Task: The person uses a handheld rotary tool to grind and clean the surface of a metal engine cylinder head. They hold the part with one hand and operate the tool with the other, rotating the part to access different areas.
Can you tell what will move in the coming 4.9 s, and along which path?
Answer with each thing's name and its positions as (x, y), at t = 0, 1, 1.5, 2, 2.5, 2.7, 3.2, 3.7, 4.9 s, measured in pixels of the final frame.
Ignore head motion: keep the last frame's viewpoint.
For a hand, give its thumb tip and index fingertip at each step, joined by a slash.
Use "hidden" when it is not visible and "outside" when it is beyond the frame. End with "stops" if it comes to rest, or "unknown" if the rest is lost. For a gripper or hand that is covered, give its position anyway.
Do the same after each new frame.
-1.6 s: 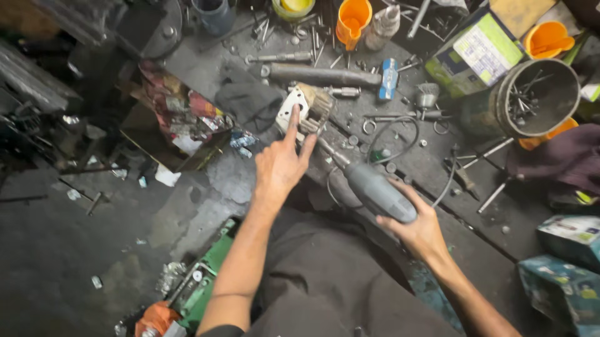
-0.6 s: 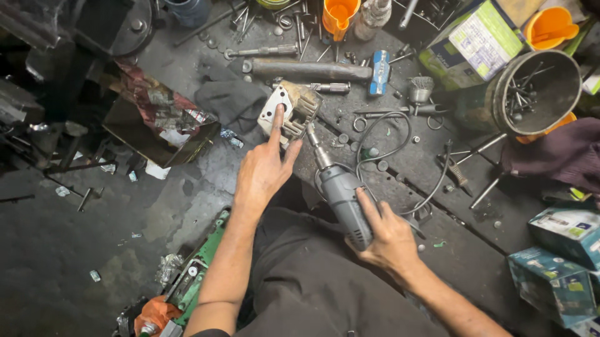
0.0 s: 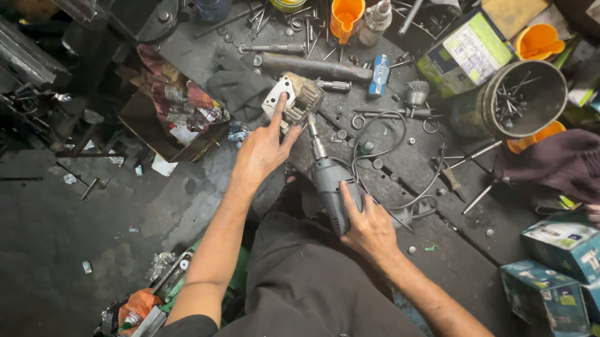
gray corded rotary drill: (334, 192) (443, 203) (413, 215) (398, 208) (379, 167) (382, 142) (338, 184) (331, 192) (338, 202)
finned metal cylinder head with intake pipe: (292, 101) (288, 98) (314, 101) (307, 114) (300, 121) (301, 121) (300, 120) (297, 124) (302, 125)
left hand: (298, 130)/(280, 90) (244, 105)/(240, 96) (348, 97)/(358, 72) (310, 114)/(321, 83) (310, 108)/(307, 97) (310, 109)/(306, 98) (308, 112)/(305, 99) (307, 106)/(305, 96) (308, 106)/(307, 96)
right hand: (344, 226)/(343, 182) (435, 248)/(453, 204) (408, 256)/(430, 215) (398, 244)/(415, 202) (392, 199)/(392, 159) (399, 164)/(390, 136) (351, 227)/(346, 156) (341, 234)/(343, 174) (332, 241)/(355, 191)

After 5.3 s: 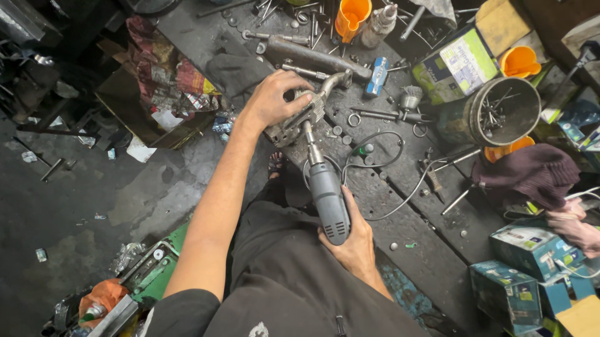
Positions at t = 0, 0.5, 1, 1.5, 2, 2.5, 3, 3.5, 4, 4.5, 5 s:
gray corded rotary drill: (327, 197) (355, 202) (364, 175) (377, 144) (353, 185) (359, 191) (378, 134) (327, 184) (367, 202) (354, 184) (368, 150)
left hand: (308, 100)/(309, 90) (303, 91)/(306, 85) (315, 95)/(316, 90) (315, 96)/(316, 92) (316, 93)/(315, 92) (310, 90)/(309, 88) (304, 92)/(304, 91) (304, 94)/(305, 92) (301, 89)/(301, 86) (313, 101)/(317, 95) (314, 100)/(319, 95)
right hand: (319, 232)/(346, 185) (344, 235)/(371, 191) (372, 208)/(374, 161) (400, 166)/(383, 130) (351, 219)/(364, 170) (358, 227)/(371, 185) (393, 158)/(384, 125) (331, 226)/(336, 161) (365, 241)/(382, 188) (347, 217)/(363, 168) (374, 187)/(378, 132)

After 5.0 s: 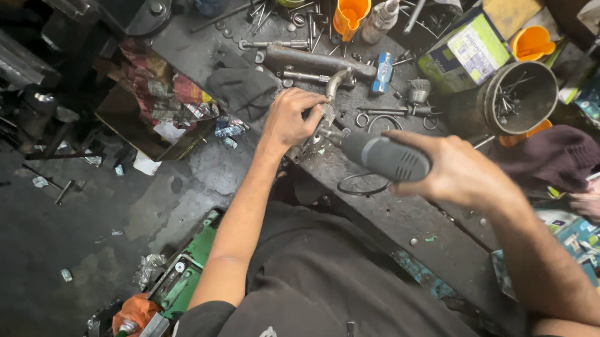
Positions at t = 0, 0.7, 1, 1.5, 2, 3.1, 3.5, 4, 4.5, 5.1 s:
gray corded rotary drill: (382, 155) (420, 218) (402, 209) (401, 185) (379, 198) (410, 208) (421, 164) (358, 111) (358, 193) (413, 197)
finned metal cylinder head with intake pipe: (317, 124) (306, 117) (317, 118) (320, 127) stops
left hand: (319, 106)/(325, 101) (343, 63)/(330, 63) (297, 73)/(302, 54) (322, 109)/(323, 96) (323, 113)/(324, 108) (311, 109)/(310, 88) (318, 115)/(324, 102) (315, 114)/(322, 103) (310, 110)/(319, 102) (308, 102)/(316, 96)
right hand: (393, 194)/(391, 136) (423, 257)/(433, 212) (408, 244)/(413, 201) (406, 221)/(407, 173) (419, 239)/(390, 168) (421, 244)/(420, 200) (446, 192)/(431, 158) (398, 125)/(376, 90) (381, 232)/(369, 166) (424, 228)/(416, 212)

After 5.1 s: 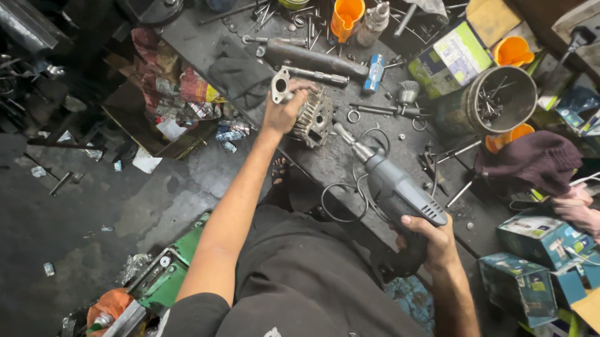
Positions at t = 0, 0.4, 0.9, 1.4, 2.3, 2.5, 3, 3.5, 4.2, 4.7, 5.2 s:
gray corded rotary drill: (398, 191) (398, 147) (364, 174) (397, 193) (385, 169) (373, 150) (308, 100) (351, 171) (410, 217) (378, 184) (361, 205)
finned metal cylinder head with intake pipe: (310, 117) (309, 118) (310, 116) (311, 118) (315, 142) (315, 142) (313, 146) (311, 140) (315, 128) (310, 119) (312, 119)
left hand: (303, 94)/(311, 90) (309, 101)/(316, 95) (307, 100)/(313, 96) (291, 96)/(308, 94) (265, 88)/(280, 105) (260, 94)/(270, 102) (264, 90)/(271, 97) (261, 89)/(269, 93) (275, 91)/(285, 86) (315, 92)/(320, 93) (316, 98)/(318, 96)
right hand: (408, 220)/(402, 207) (414, 172)/(404, 141) (365, 209)/(375, 144) (400, 226)/(400, 193) (401, 204)/(395, 148) (410, 167)/(379, 127) (341, 103)/(313, 78) (379, 204)/(362, 145) (416, 256)/(428, 207) (379, 222)/(387, 167) (373, 246)/(368, 178)

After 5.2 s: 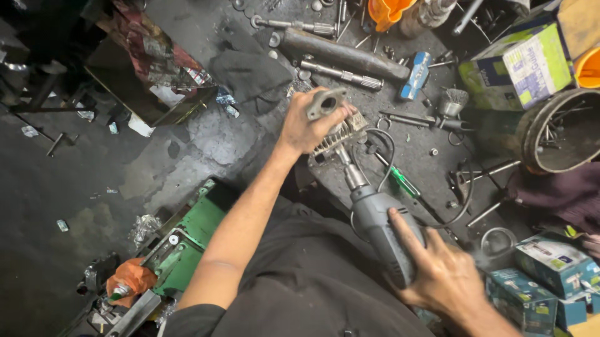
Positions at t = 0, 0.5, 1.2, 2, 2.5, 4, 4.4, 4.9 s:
gray corded rotary drill: (382, 232) (380, 229) (415, 203) (393, 218) (405, 223) (378, 230) (410, 227) (442, 135)
finned metal cylinder head with intake pipe: (336, 134) (328, 123) (326, 134) (325, 130) (334, 141) (332, 135) (323, 136) (326, 134)
left hand: (344, 110)/(345, 104) (330, 88)/(337, 87) (324, 114)/(333, 100) (316, 114)/(326, 102) (338, 124)/(352, 118) (337, 107)/(348, 104) (304, 111)/(316, 104) (321, 113)/(330, 108)
right hand: (390, 274)/(394, 206) (371, 260)/(403, 216) (410, 243)/(425, 178) (382, 255)/(408, 200) (405, 265)/(416, 213) (365, 258)/(395, 216) (410, 267)/(418, 222) (466, 163)/(448, 120)

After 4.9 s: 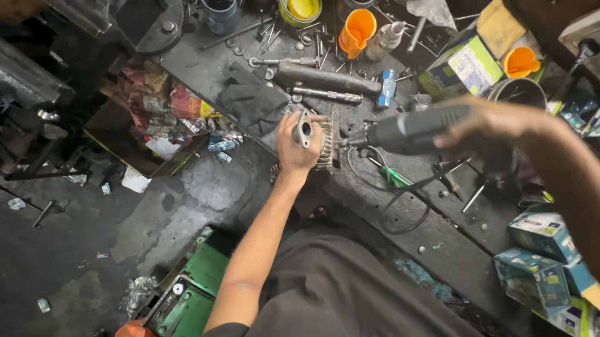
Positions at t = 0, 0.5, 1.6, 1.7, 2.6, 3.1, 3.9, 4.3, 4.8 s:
gray corded rotary drill: (416, 131) (375, 160) (417, 212) (413, 206) (338, 117) (382, 176) (416, 199) (412, 164) (398, 195)
finned metal cylinder head with intake pipe: (322, 142) (322, 144) (322, 150) (325, 153) (328, 156) (322, 149) (329, 141) (332, 147) (331, 148)
left hand: (316, 125)/(322, 121) (312, 128)/(320, 122) (257, 135)/(258, 112) (244, 119)/(269, 111) (270, 111)/(268, 115) (265, 105)/(265, 118) (239, 146)/(247, 134) (257, 138)/(276, 132) (266, 143)/(276, 143)
right hand: (440, 146)/(418, 120) (406, 187)/(374, 137) (429, 249)/(426, 202) (424, 242)/(421, 193) (366, 127)/(347, 102) (402, 208)/(384, 152) (429, 234)/(424, 194) (430, 193)/(419, 151) (399, 227)/(404, 168)

